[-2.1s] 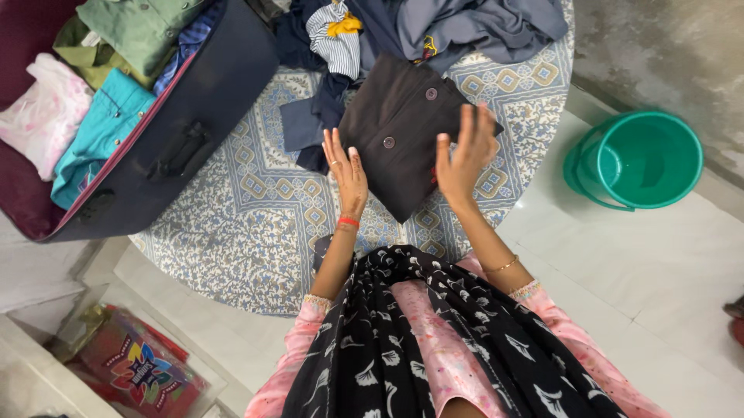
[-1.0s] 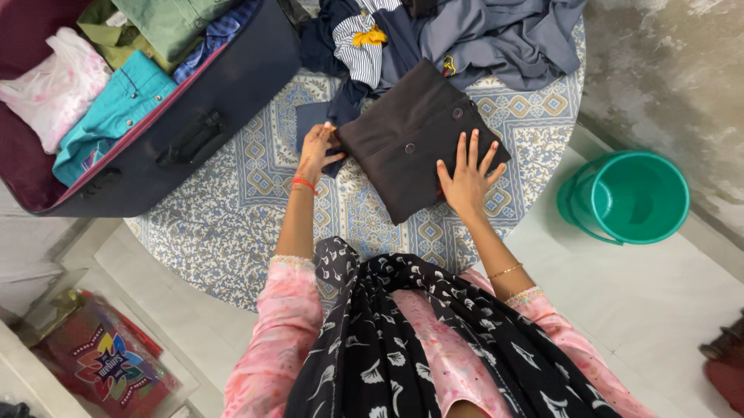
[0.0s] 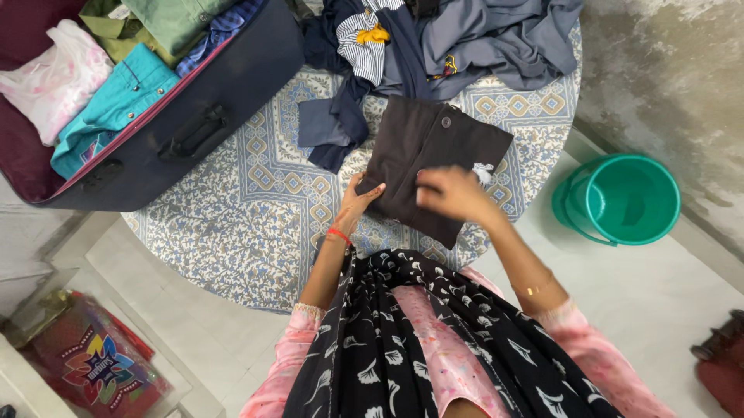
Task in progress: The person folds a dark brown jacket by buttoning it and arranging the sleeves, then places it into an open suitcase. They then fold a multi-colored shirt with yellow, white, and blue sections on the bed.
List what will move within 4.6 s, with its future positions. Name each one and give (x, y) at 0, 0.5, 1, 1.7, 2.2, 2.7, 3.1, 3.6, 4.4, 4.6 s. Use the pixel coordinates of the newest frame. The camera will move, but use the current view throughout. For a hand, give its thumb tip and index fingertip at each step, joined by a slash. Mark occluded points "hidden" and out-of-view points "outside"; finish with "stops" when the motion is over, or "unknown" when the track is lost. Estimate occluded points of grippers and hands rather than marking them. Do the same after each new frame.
dark brown buttoned jacket: (432, 168) (438, 165) (436, 165) (439, 171) (440, 175) (397, 154) (187, 60) (104, 1) (160, 16) (147, 10)
left hand: (384, 188)/(367, 173) (382, 184)/(367, 179) (407, 184)/(389, 158) (421, 182)/(395, 152) (397, 149)/(379, 148) (347, 125)/(348, 122) (119, 24)/(128, 26) outside outside outside
right hand: (422, 200)/(419, 171) (424, 113)/(447, 107) (428, 127)/(445, 97) (451, 162)/(479, 132) (478, 184)/(484, 181) (441, 169)/(437, 164) (270, 82)/(267, 87) (149, 20)/(150, 24) (185, 22)/(200, 38) (165, 17)/(179, 30)

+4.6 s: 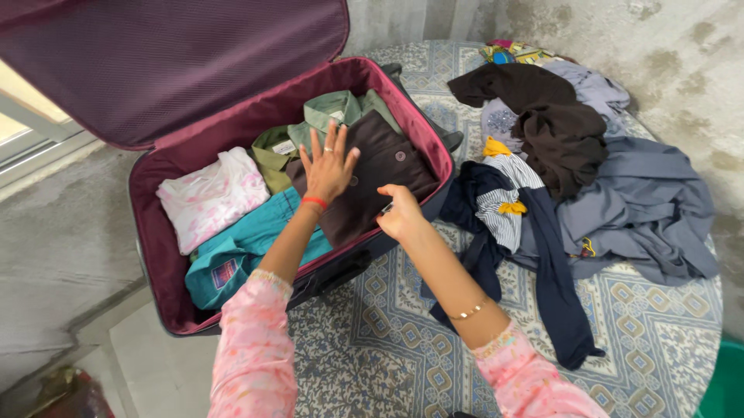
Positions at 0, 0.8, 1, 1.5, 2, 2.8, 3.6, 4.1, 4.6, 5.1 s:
dark brown buttoned jacket: (365, 178) (366, 198) (368, 197) (366, 194) (369, 193) (407, 206) stops
navy, yellow and white striped shirt: (505, 215) (505, 215) (505, 215) (505, 215) (505, 215) (506, 221) (520, 271) (475, 284) (452, 318) (451, 298)
left hand: (357, 153)/(342, 127) (373, 201)/(357, 168) (374, 199)/(358, 167) (372, 193)/(357, 164) (369, 194)/(352, 161) (525, 259)/(514, 223) (503, 307)/(484, 276) (465, 369)/(434, 346) (394, 359)/(381, 350) (488, 365)/(482, 351)
right hand: (379, 187)/(375, 192) (367, 184)/(368, 159) (367, 183)/(369, 160) (364, 179)/(367, 156) (368, 179)/(366, 153) (539, 232)/(539, 212) (726, 321)/(691, 316) (658, 326)/(643, 286) (574, 292)/(572, 266) (566, 319)/(578, 293)

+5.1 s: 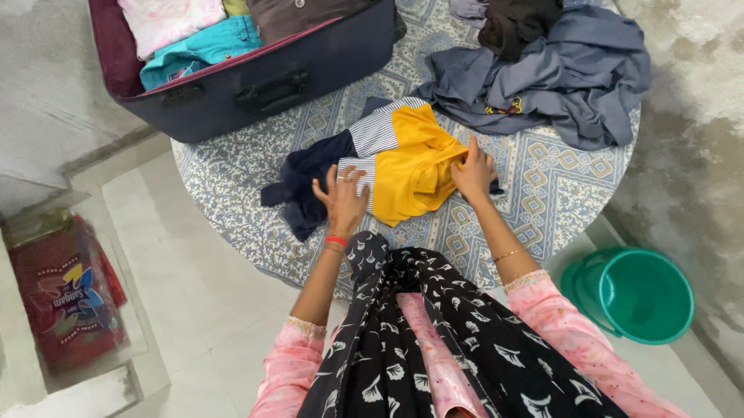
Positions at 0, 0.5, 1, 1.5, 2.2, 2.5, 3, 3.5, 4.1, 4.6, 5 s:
navy, yellow and white striped shirt: (374, 165) (359, 174) (343, 148) (435, 100) (403, 164) (401, 162) (405, 163) (402, 168) (402, 159) (410, 161) (401, 156)
left hand: (365, 186)/(360, 173) (392, 176)/(390, 166) (319, 122)/(342, 107) (344, 39)/(373, 18) (291, 169)/(278, 155) (302, 207)/(290, 196) (369, 245)/(366, 225) (338, 220)/(336, 225) (310, 221)/(301, 211) (366, 229)/(362, 216) (320, 212)/(316, 204)
right hand: (452, 165)/(467, 143) (405, 155)/(395, 138) (364, 201)/(372, 155) (542, 90)/(535, 69) (401, 257)/(398, 248) (383, 257)/(376, 241) (436, 258)/(422, 235) (468, 175)/(465, 155) (447, 205)/(445, 183) (452, 211)/(457, 200) (478, 194)/(480, 174)

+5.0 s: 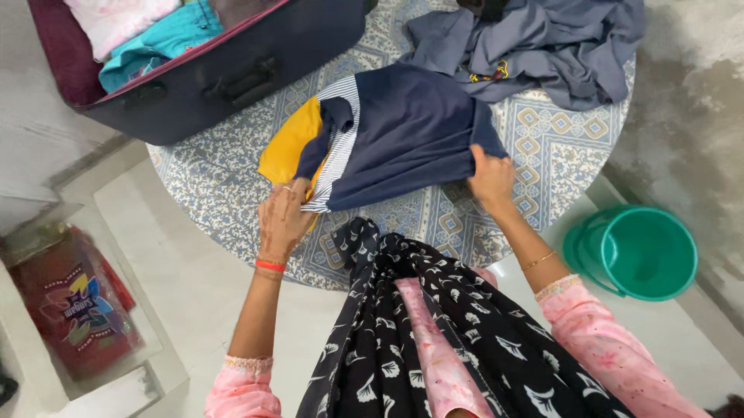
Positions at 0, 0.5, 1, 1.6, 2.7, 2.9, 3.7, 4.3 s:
navy, yellow and white striped shirt: (386, 137) (353, 77) (365, 68) (381, 158) (386, 190) (384, 186) (384, 210) (375, 208)
left hand: (308, 204)/(303, 196) (246, 116)/(269, 105) (248, 161)/(212, 140) (288, 277)/(297, 262) (294, 138)/(280, 121) (301, 149)/(295, 140) (316, 206)/(324, 195) (275, 171)/(273, 157)
right hand: (471, 168)/(471, 147) (438, 28)/(431, 14) (503, 44)/outside (540, 187)/(519, 172) (437, 71)/(431, 58) (428, 66)/(424, 44) (387, 127)/(382, 116) (280, 63)/(261, 40)

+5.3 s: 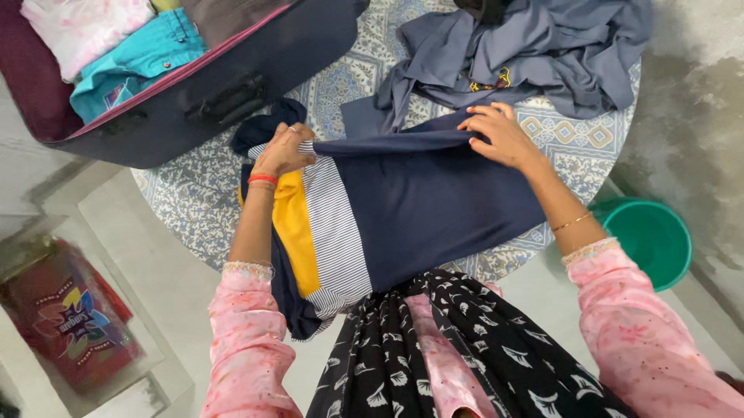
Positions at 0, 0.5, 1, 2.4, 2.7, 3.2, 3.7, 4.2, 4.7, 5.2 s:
navy, yellow and white striped shirt: (389, 211) (394, 181) (385, 159) (358, 157) (359, 158) (368, 160) (361, 163) (354, 160) (352, 167) (357, 147)
left hand: (313, 160)/(312, 139) (300, 112)/(286, 104) (293, 103)/(283, 87) (252, 233)/(245, 240) (237, 227)/(237, 232) (255, 260)/(258, 258) (263, 257)/(261, 258) (239, 210)/(234, 210) (259, 262)/(259, 250) (247, 255)/(244, 255)
right hand: (470, 147)/(466, 135) (480, 78)/(482, 65) (455, 20)/(461, 1) (308, 295)/(299, 274) (297, 293)/(298, 280) (286, 267)/(282, 270) (305, 263)/(294, 248) (310, 244)/(296, 232) (256, 208)/(269, 202) (340, 212)/(335, 183)

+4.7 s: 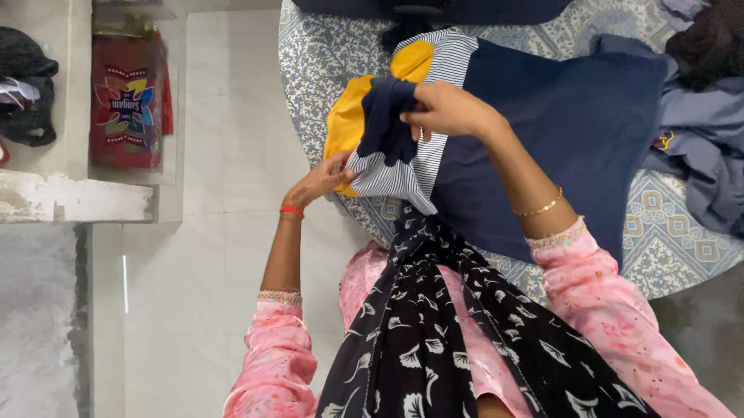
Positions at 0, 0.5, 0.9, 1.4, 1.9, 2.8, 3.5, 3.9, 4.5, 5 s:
navy, yellow and white striped shirt: (502, 142) (501, 127) (510, 141) (512, 145) (514, 147) (515, 137) (533, 131) (526, 132) (520, 142) (510, 138)
left hand: (353, 166)/(355, 156) (335, 153)/(330, 151) (335, 162)/(332, 154) (449, 171)/(454, 154) (462, 156)/(457, 158) (617, 192)/(635, 190) (642, 179)/(667, 178) (628, 176)/(666, 177) (488, 227)/(505, 203) (407, 196)/(428, 177)
right hand: (403, 119)/(414, 122) (447, 173)/(458, 145) (577, 214)/(581, 202) (612, 225)/(621, 219) (645, 197)/(649, 194) (623, 232)/(639, 231) (647, 238)/(653, 238) (638, 236)/(650, 230) (573, 229)/(586, 200) (619, 238)/(598, 208)

